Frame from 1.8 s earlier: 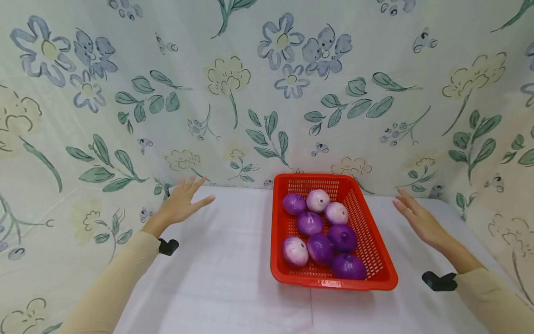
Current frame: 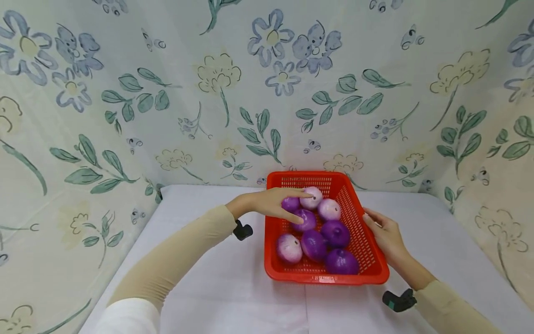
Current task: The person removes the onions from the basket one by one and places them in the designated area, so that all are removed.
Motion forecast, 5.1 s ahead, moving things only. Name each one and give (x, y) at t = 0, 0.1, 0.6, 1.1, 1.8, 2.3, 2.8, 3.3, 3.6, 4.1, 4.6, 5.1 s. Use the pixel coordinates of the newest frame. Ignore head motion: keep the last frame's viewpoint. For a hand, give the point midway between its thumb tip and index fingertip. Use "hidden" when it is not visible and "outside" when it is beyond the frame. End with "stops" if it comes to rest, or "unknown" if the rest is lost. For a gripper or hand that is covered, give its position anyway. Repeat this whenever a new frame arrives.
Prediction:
dark purple onion: (314, 245) (314, 245) (314, 245) (314, 245) (316, 246) (317, 243) (321, 223) (302, 199) (284, 186) (254, 178) (234, 183) (226, 190)
left hand: (313, 210) (316, 212) (328, 229) (330, 242) (326, 249) (328, 245) (330, 222) (309, 196) (290, 183) (258, 175) (239, 180) (230, 187)

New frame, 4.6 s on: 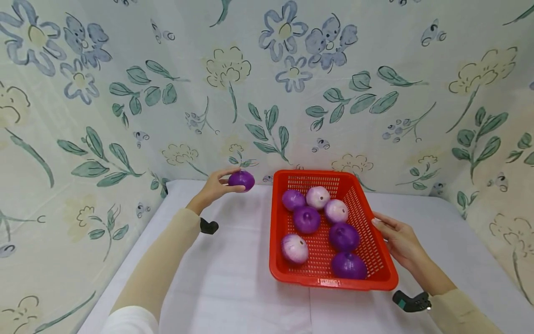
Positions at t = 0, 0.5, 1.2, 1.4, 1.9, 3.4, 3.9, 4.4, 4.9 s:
dark purple onion: (241, 181) (232, 188) (229, 195) stops
left hand: (246, 178) (236, 185) (233, 192) (233, 191) (233, 183) (300, 226) (305, 244) stops

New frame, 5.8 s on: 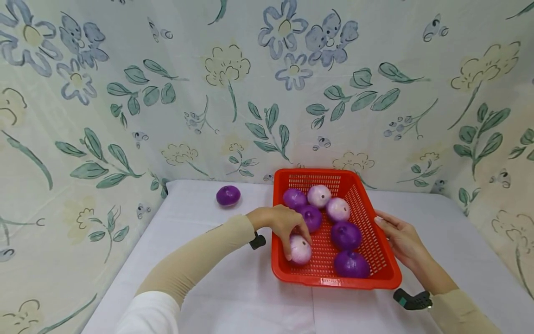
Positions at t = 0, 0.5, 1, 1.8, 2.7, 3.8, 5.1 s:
pale pink onion: (299, 250) (307, 242) (307, 223) (267, 189) (252, 185) (256, 196) (255, 199)
left hand: (307, 252) (314, 244) (313, 224) (273, 189) (258, 184) (263, 195) (258, 195)

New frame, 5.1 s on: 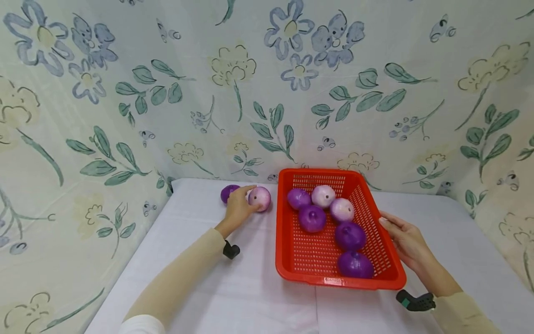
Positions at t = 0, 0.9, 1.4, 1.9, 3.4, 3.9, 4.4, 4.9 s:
left hand: (263, 195) (288, 181) (323, 186) (352, 205) (365, 254) (365, 262) stops

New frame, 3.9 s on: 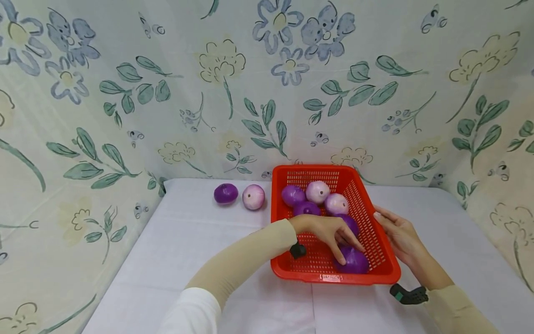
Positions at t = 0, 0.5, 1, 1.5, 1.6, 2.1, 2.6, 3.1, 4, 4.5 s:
dark purple onion: (351, 261) (352, 261) (351, 259) (352, 258) (352, 258) (350, 239) (326, 208) (290, 189) (232, 174) (204, 179)
left hand: (360, 258) (361, 260) (362, 259) (363, 256) (363, 256) (359, 238) (338, 209) (302, 186) (242, 171) (212, 175)

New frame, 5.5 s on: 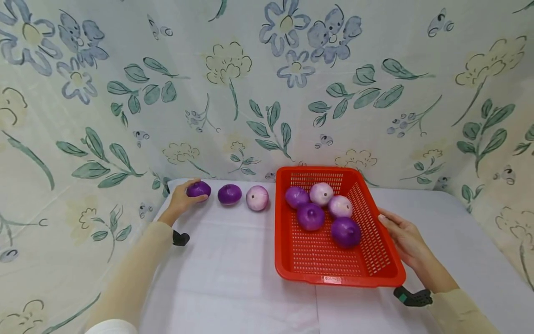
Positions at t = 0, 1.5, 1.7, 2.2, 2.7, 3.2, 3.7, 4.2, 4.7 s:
left hand: (206, 188) (214, 181) (221, 176) (260, 176) (310, 193) (342, 209) (355, 220) (358, 225) (361, 236)

